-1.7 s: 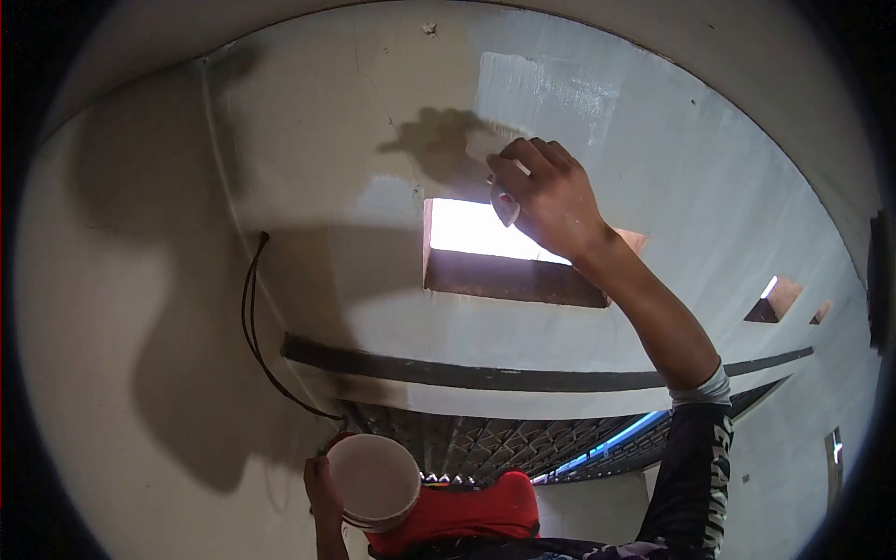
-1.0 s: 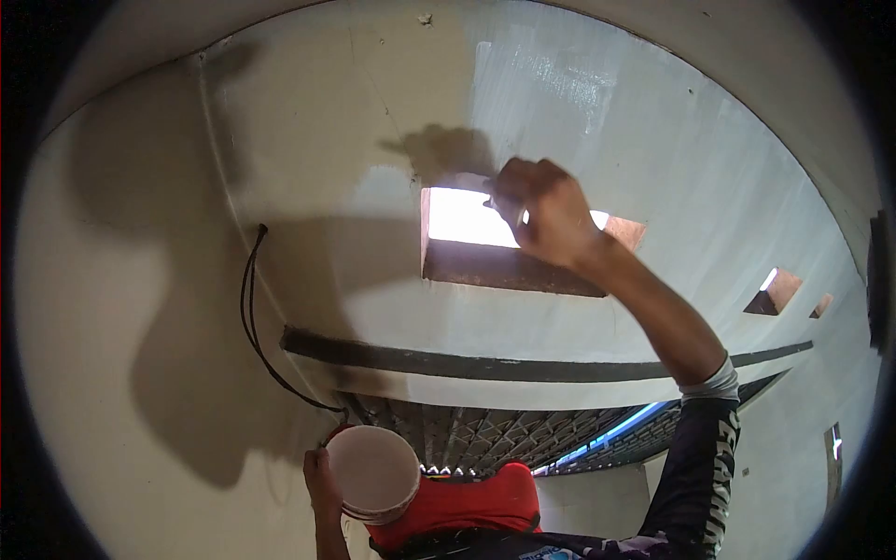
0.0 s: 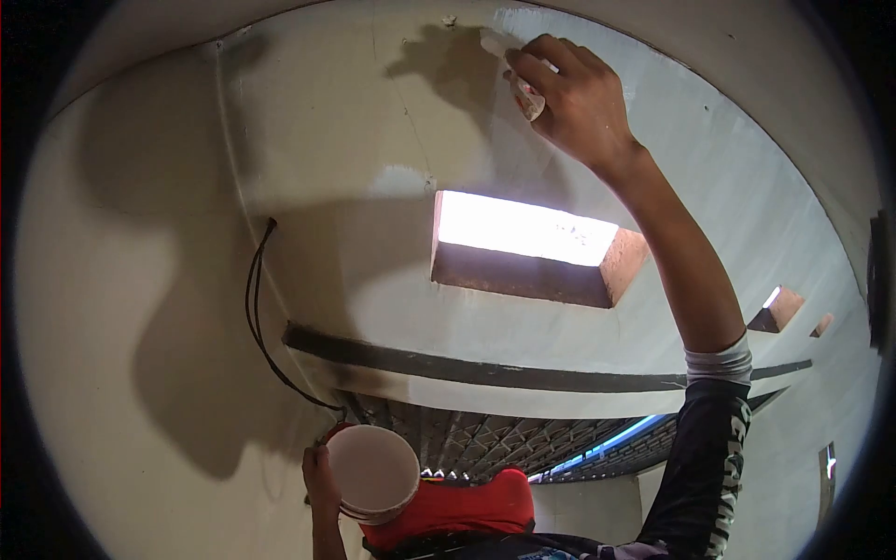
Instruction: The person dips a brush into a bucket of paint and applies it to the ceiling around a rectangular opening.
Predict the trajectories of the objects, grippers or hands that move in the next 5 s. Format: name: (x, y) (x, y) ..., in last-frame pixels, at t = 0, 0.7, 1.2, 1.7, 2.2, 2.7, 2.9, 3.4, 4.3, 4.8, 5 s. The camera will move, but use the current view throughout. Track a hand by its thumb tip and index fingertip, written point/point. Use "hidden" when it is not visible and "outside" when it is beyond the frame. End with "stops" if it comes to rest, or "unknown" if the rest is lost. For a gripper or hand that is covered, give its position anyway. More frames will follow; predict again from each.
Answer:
flat paintbrush: (517, 70) (498, 46) (503, 47) (475, 63) (462, 56) (454, 68) (476, 52) (476, 56) (512, 50) (481, 241) (538, 185)
right hand: (533, 83)/(517, 63) (501, 64)/(493, 48) (504, 64)/(494, 45) (482, 77)/(476, 56) (469, 71)/(459, 49) (474, 79)/(454, 55) (487, 71)/(464, 48) (491, 75)/(469, 50) (522, 58)/(517, 49) (496, 247)/(476, 229) (534, 201)/(528, 179)

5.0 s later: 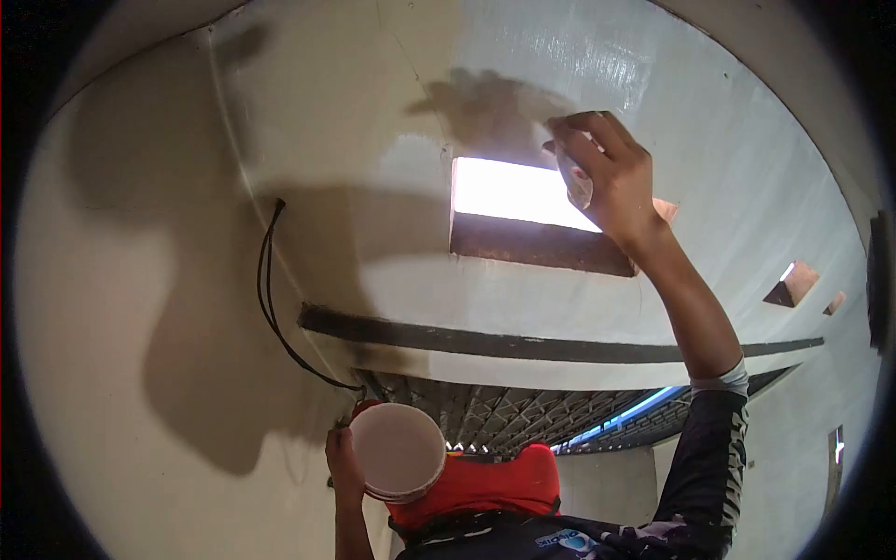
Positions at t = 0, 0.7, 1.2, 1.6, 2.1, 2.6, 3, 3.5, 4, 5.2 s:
flat paintbrush: (563, 150) (563, 171) (569, 110) (559, 210) (561, 226) (497, 181) (480, 148) (473, 164) (470, 147) (455, 146)
right hand: (559, 167)/(553, 144) (566, 207)/(558, 184) (573, 144)/(564, 117) (564, 235)/(561, 211) (567, 247)/(563, 219) (496, 204)/(495, 186) (488, 175)/(482, 155) (473, 199)/(468, 177) (466, 182)/(460, 164) (452, 171)/(446, 158)

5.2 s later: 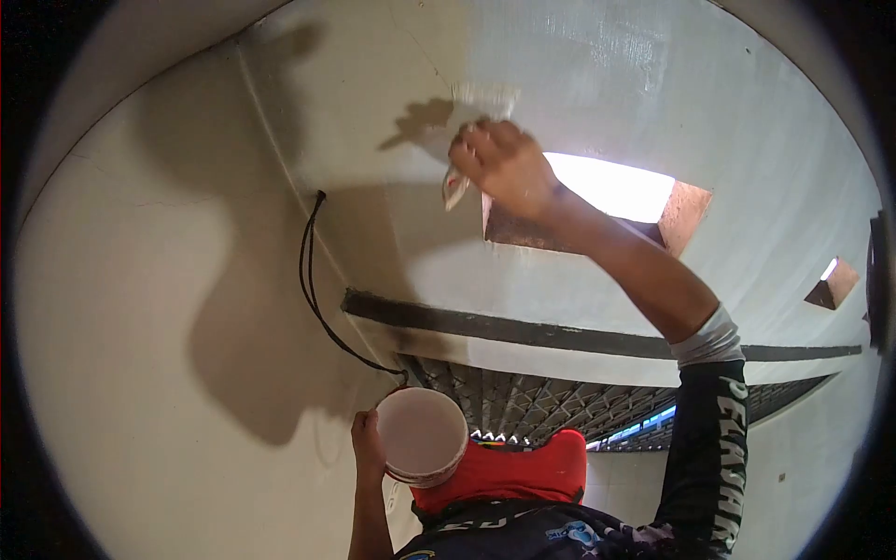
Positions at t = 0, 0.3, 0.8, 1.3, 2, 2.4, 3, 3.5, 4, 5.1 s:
flat paintbrush: (472, 137) (445, 156) (434, 215) (425, 79) (411, 44) (424, 205) (444, 84) (535, 27) (536, 180) (687, 72)
right hand: (471, 161)/(463, 149) (458, 157)/(440, 140) (438, 218)/(428, 208) (430, 99)/(421, 85) (427, 57)/(406, 44) (434, 206)/(416, 194) (447, 108)/(436, 92) (536, 35)/(530, 15) (542, 198)/(538, 178) (672, 68)/(675, 56)

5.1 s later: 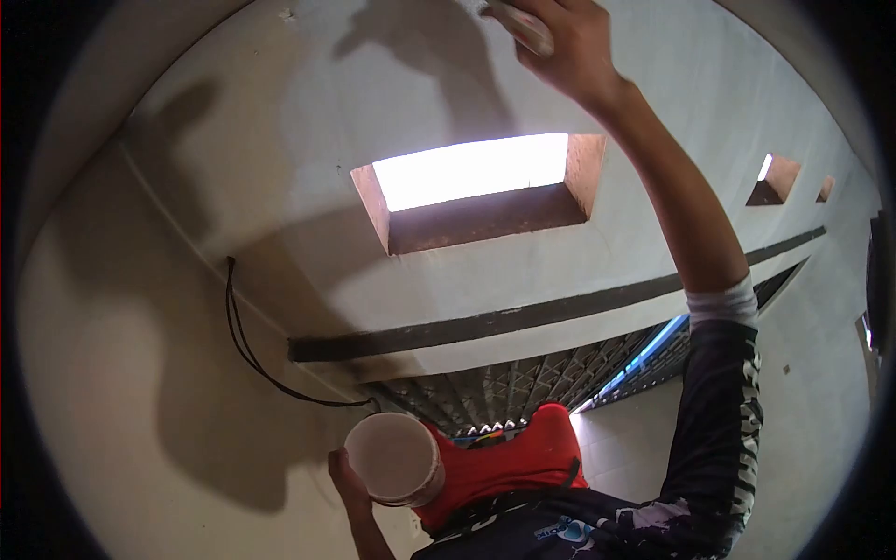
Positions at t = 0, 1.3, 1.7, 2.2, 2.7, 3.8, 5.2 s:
flat paintbrush: (515, 20) (566, 261) (470, 407) (427, 431) (432, 428) (393, 461) (435, 446)
right hand: (498, 22)/(495, 8) (585, 259)/(583, 254) (487, 398)/(475, 398) (434, 424)/(434, 421) (434, 421)/(437, 421) (390, 468)/(383, 461) (434, 440)/(434, 436)

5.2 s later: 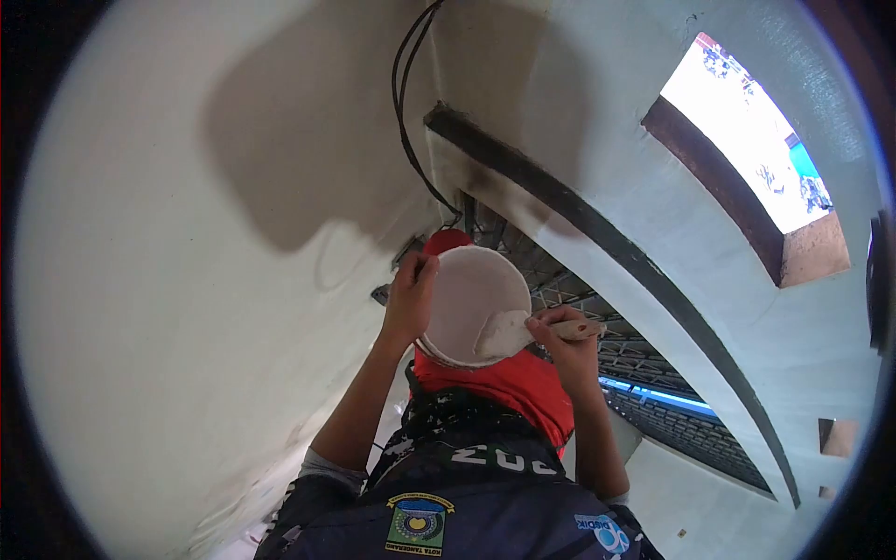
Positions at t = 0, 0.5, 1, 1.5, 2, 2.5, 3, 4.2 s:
flat paintbrush: (526, 330) (526, 336) (482, 302) (449, 298) (473, 296) (542, 308) (546, 308) hidden
right hand: (532, 325)/(534, 320) (547, 340)/(546, 337) (481, 297)/(490, 293) (438, 303)/(447, 295) (469, 296)/(481, 290) (567, 299)/(560, 297) (570, 297)/(552, 298) unknown

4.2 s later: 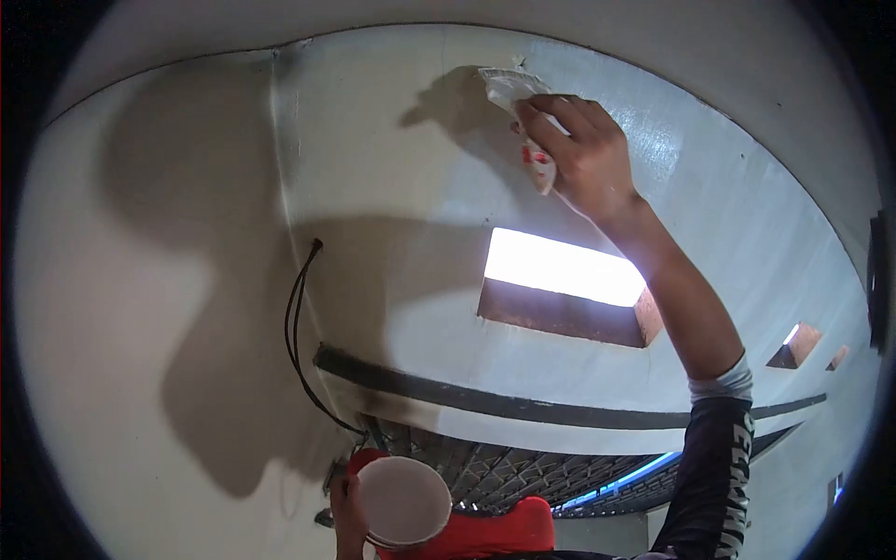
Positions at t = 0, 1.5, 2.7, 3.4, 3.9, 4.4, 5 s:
flat paintbrush: (528, 119) (479, 126) (484, 76) (496, 82) (525, 87) (548, 80) (568, 89)
right hand: (534, 138)/(527, 112) (494, 130)/(484, 119) (485, 88)/(476, 78) (510, 89)/(490, 74) (534, 100)/(524, 87) (550, 100)/(542, 80) (570, 112)/(566, 91)

